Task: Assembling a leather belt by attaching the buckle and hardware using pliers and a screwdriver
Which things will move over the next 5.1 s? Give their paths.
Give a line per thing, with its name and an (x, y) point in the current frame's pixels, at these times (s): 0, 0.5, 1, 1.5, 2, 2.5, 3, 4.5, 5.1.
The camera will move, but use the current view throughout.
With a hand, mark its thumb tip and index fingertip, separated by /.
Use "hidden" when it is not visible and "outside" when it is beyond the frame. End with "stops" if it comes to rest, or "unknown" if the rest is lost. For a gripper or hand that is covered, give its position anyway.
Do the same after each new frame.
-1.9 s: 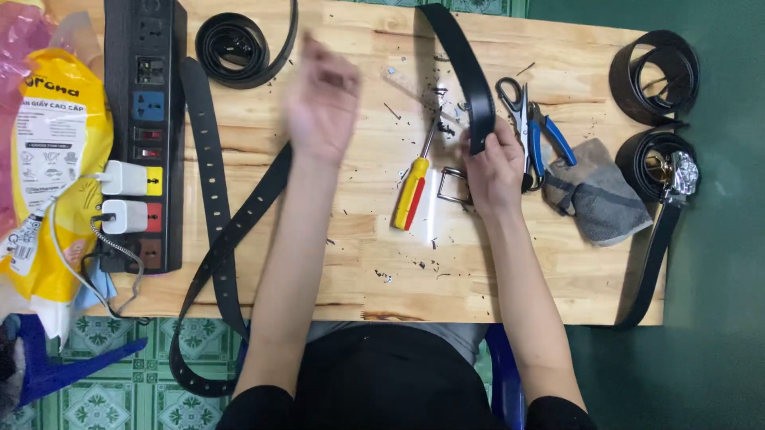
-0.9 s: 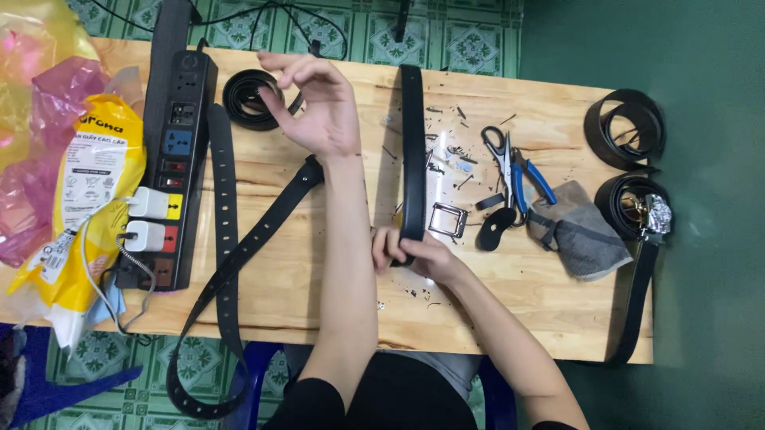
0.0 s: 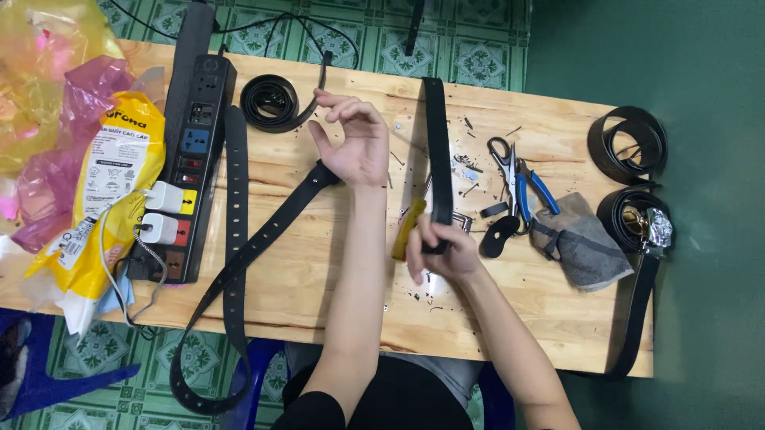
black leather belt strap without buckle: (439, 158) (433, 160) (446, 155) (442, 163) (429, 158) (387, 119) stops
left hand: (309, 121)/(315, 94) (336, 144)/(348, 120) (335, 141)/(344, 115) (353, 93)/(361, 64) (416, 200)/(419, 193) (392, 162)/(399, 152) (404, 168)/(392, 138) (390, 178)/(393, 143) (389, 179)/(394, 147)
right hand: (438, 228)/(438, 248) (415, 233)/(418, 249) (431, 213)/(429, 232) (411, 246)/(410, 256) (401, 257)/(397, 256) (478, 253)/(464, 212) (481, 245)/(509, 226) (501, 213)/(493, 197) (480, 217)/(480, 212)

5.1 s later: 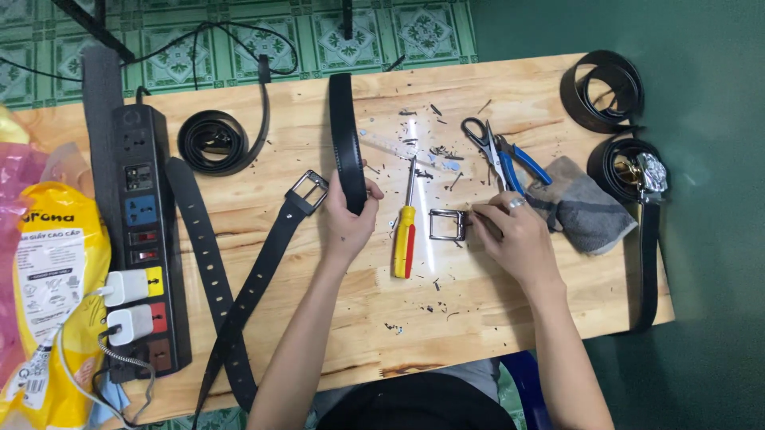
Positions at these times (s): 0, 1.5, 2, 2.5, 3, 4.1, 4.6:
scissors and blue-handled pliers: (502, 156) (550, 131) (532, 148) (511, 155) stops
grey cloth: (583, 208) (555, 203) (552, 209) (552, 211) (591, 219) (582, 209) (582, 209)
small black leather tab: hidden (518, 236) (518, 236) (518, 236) (518, 236) (536, 233) (535, 231)
left hand: (368, 200)/(365, 165) (364, 197)/(361, 168) (380, 195)/(372, 169) (353, 176)/(367, 165) (369, 180)/(370, 167) stops
right hand: (475, 217)/(474, 212) (576, 160)/(580, 148) (558, 170)/(561, 161) (536, 166)/(537, 158) (533, 165)/(538, 155) (537, 251)/(540, 247) (545, 241)/(551, 261)

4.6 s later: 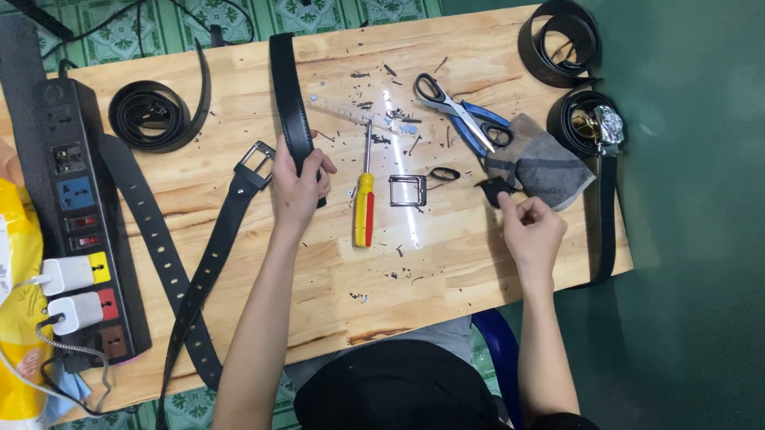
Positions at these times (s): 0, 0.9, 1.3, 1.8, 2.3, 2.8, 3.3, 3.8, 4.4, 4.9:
black leather belt strap without buckle: (290, 110) (289, 115) (290, 119) (292, 137) (348, 112) (352, 108) (339, 88) (248, 93) (262, 23) (297, 45)
yellow and red screwdriver: hidden (419, 194) (463, 206) (406, 213) (410, 237) (395, 226) stops
left hand: (316, 151)/(315, 134) (294, 142)/(306, 120) (294, 145)/(304, 121) (293, 143)/(307, 133) (368, 149)/(387, 148) (371, 146)/(396, 149) (346, 116)/(367, 114) (244, 101)/(248, 71) outside (283, 42)/(305, 43)
right hand: (504, 200)/(511, 220) (423, 218)/(424, 181) (453, 236)/(441, 209) (399, 235)/(402, 212) (399, 256)/(413, 234) (379, 296)/(326, 316) (406, 214)/(376, 225) (333, 338)/(303, 330) (377, 277)/(355, 253) (389, 254)/(344, 262)

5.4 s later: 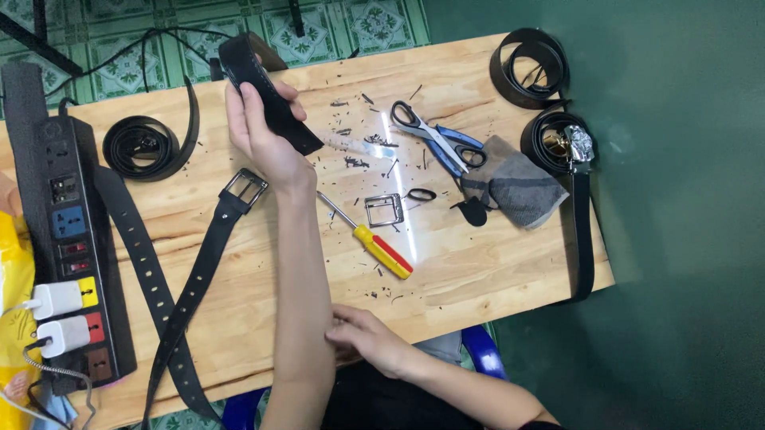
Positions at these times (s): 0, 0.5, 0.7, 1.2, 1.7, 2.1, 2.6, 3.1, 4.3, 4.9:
black leather belt strap without buckle: (257, 84) (254, 89) (242, 98) (251, 143) (254, 139) (255, 140) (250, 137) (263, 141) (282, 139) (281, 145)
yellow and red screwdriver: (375, 245) (375, 245) (375, 245) (375, 245) (358, 251) stops
loose metal belt buckle: (384, 210) (384, 210) (384, 210) (384, 210) (384, 210) (379, 205) (377, 235) stops
left hand: (247, 85)/(265, 78) (240, 89)/(253, 64) (230, 97)/(243, 76) (249, 176)/(264, 167) (255, 182)/(266, 170) (258, 186)/(265, 164) (263, 182)/(264, 161) (282, 187)/(285, 178) (313, 206)/(312, 191) (323, 217)/(320, 203)
right hand: (329, 333)/(311, 317) (337, 348)/(330, 332) (348, 320)/(349, 309) (403, 228)/(405, 224) (355, 259)/(364, 244) (375, 217)/(378, 185) (380, 197)/(377, 191) (356, 196)/(359, 195) (326, 205)/(328, 196) (333, 203)/(330, 192)

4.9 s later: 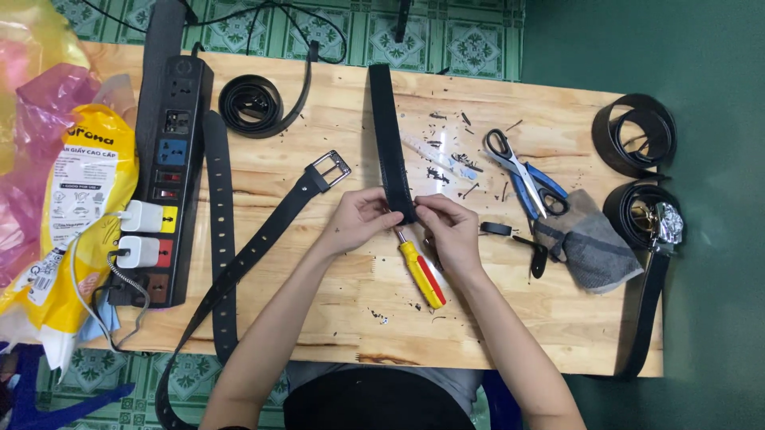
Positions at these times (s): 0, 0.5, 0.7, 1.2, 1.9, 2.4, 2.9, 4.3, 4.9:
right hand: (417, 209)/(418, 197) (414, 209)/(416, 195) (411, 213)/(416, 192) (411, 219)/(430, 178) (412, 217)/(429, 186) (403, 234)/(412, 200) (405, 224)/(417, 201) (413, 216)/(433, 196) (406, 213)/(406, 211)

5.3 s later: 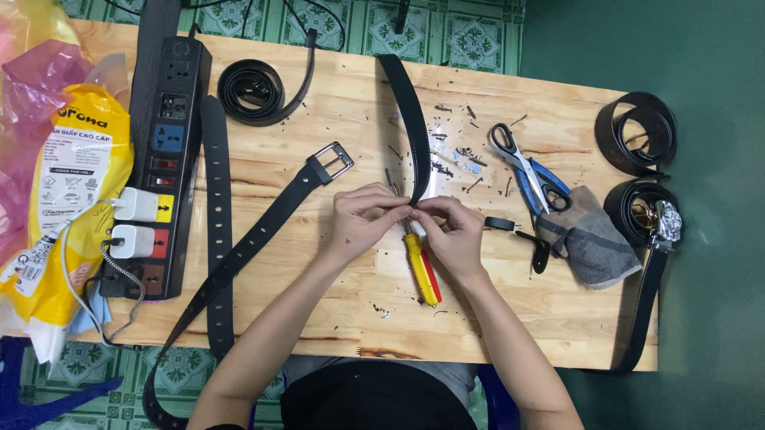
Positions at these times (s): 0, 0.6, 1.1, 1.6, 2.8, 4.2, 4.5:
left hand: (413, 207)/(413, 200) (413, 209)/(414, 196) (413, 211)/(412, 193) (417, 210)/(427, 207) (416, 212)/(432, 214) (410, 205)/(405, 174) (412, 216)/(409, 186)

